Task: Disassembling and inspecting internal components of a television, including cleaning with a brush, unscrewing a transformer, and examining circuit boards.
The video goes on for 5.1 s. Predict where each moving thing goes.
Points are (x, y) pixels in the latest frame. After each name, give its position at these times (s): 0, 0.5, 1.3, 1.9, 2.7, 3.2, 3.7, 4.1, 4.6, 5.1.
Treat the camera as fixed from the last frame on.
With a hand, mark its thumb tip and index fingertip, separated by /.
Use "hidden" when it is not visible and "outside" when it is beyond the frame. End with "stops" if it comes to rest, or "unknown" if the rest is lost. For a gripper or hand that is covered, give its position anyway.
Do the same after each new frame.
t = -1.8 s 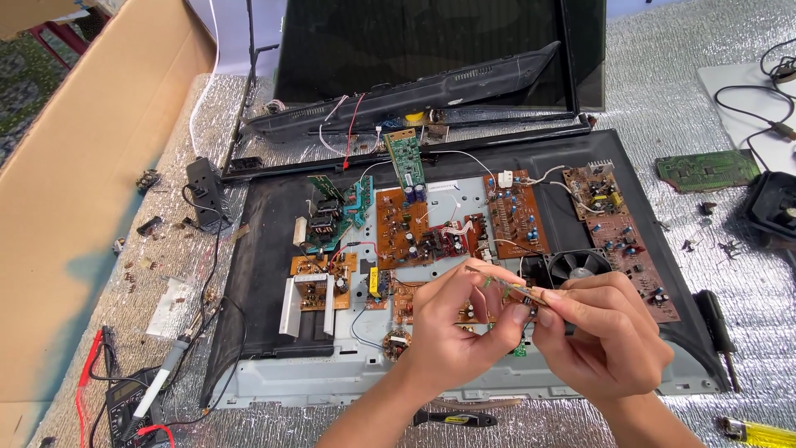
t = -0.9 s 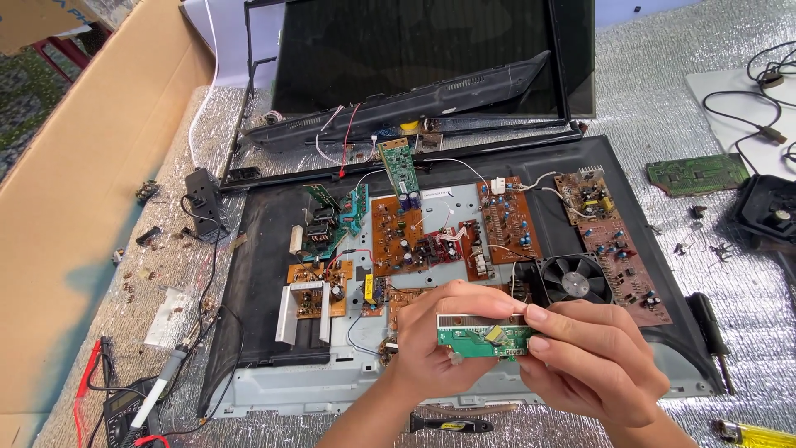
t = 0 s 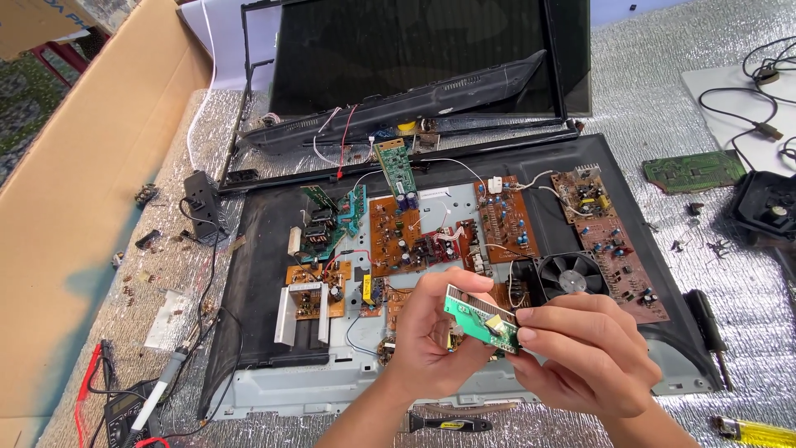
small narrow brown and green circuit board: (483, 320) (511, 275) (509, 297) (506, 301) (504, 309) (518, 314) (501, 291) (481, 268) (477, 279) (478, 276)
left hand: (493, 338)/(481, 284) (485, 314)/(461, 291) (492, 317)/(492, 313) (488, 315)/(489, 313) (486, 336)/(483, 342) (483, 323)/(473, 314) (478, 313)/(467, 289) (461, 289)/(460, 273) (448, 275)/(440, 275) (455, 287)/(448, 279)
right hand: (510, 344)/(527, 331) (547, 303)/(558, 295) (499, 340)/(539, 306) (489, 350)/(537, 229) (503, 368)/(551, 213) (560, 340)/(505, 232) (556, 290)/(521, 272) (516, 265)/(505, 249) (513, 265)/(504, 259) (518, 266)/(508, 257)

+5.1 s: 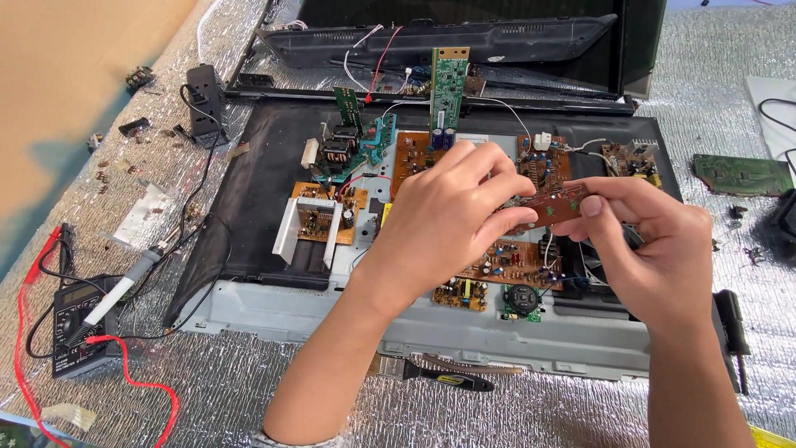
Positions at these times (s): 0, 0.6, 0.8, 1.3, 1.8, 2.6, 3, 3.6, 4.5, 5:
small narrow brown and green circuit board: (547, 207) (548, 211) (560, 200) (654, 183) (629, 193) (623, 206) (621, 210) (619, 210) (602, 210) (596, 211)
left hand: (527, 208)/(521, 198) (504, 202)/(503, 194) (501, 178)/(492, 186) (531, 296)/(512, 294) (530, 368)/(562, 281) (544, 359)/(555, 265) (550, 354)/(557, 262) (550, 311)/(549, 236) (561, 227)/(559, 224) (571, 240)/(571, 235)
right hand: (588, 208)/(578, 197) (586, 211)/(577, 199) (602, 203)/(594, 191) (681, 185)/(687, 175) (657, 191)/(657, 183) (650, 214)/(647, 203) (650, 223)/(647, 214) (647, 216)/(647, 211) (610, 244)/(616, 193) (591, 223)/(595, 197)

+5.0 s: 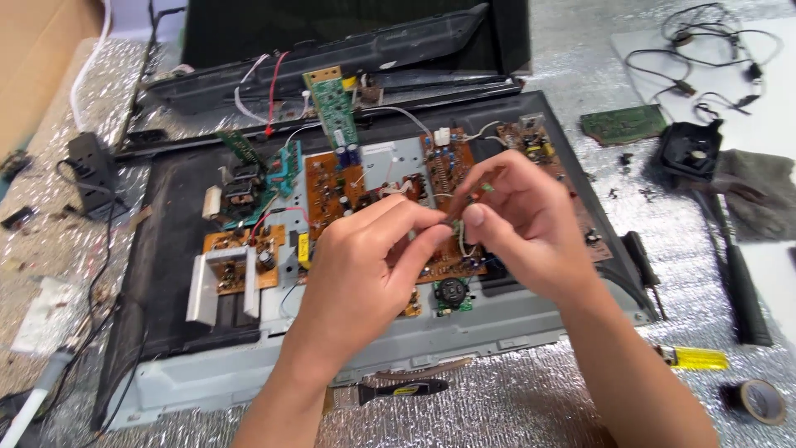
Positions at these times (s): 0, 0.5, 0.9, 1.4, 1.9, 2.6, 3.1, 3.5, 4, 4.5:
small narrow brown and green circuit board: (465, 204) (489, 227) (498, 236) (515, 249) (536, 281) (526, 279) (526, 298) (534, 309) (508, 235) (477, 205)
left hand: (444, 238)/(443, 233) (480, 277)/(484, 264) (489, 291)/(489, 280) (503, 295)/(507, 281) (523, 325)/(510, 306) (520, 321)/(513, 318) (510, 328)/(497, 317) (503, 333)/(491, 317) (461, 273)/(461, 260) (423, 230)/(430, 208)
right hand: (469, 214)/(467, 189) (505, 191)/(482, 224) (514, 202)/(493, 215) (521, 208)/(526, 250) (556, 223)/(542, 268) (545, 225)/(537, 257) (560, 247)/(526, 285) (593, 278)/(543, 296) (517, 220)/(512, 211) (490, 214)/(495, 181)

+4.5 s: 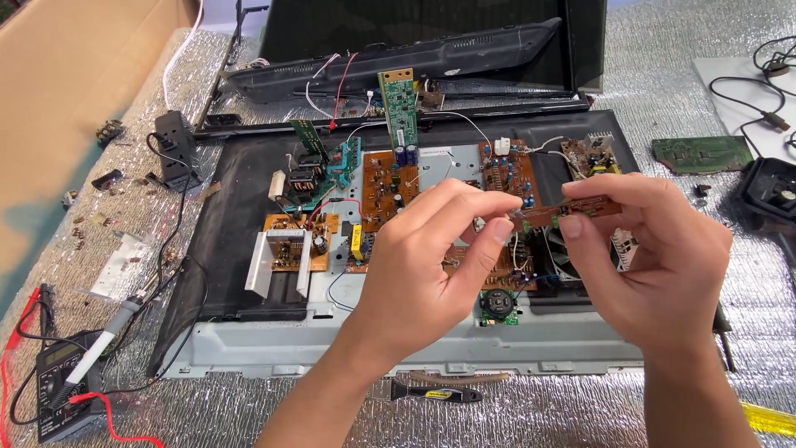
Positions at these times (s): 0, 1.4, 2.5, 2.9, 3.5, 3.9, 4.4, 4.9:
small narrow brown and green circuit board: (562, 213) (546, 216) (534, 222) (554, 211) (572, 222) (578, 229) (556, 236) (572, 232)
left hand: (509, 229)/(518, 209) (493, 223)/(500, 206) (474, 226)/(480, 188) (486, 233)/(490, 205) (518, 257)/(517, 249) (527, 277)/(521, 272) (529, 297)/(534, 295) (536, 290)/(548, 297)
right hand: (568, 225)/(580, 191) (557, 235)/(586, 201) (534, 238)/(532, 207) (559, 225)/(567, 187) (565, 241)/(557, 198) (569, 240)/(557, 202) (559, 234)/(530, 227) (575, 228)/(543, 218)

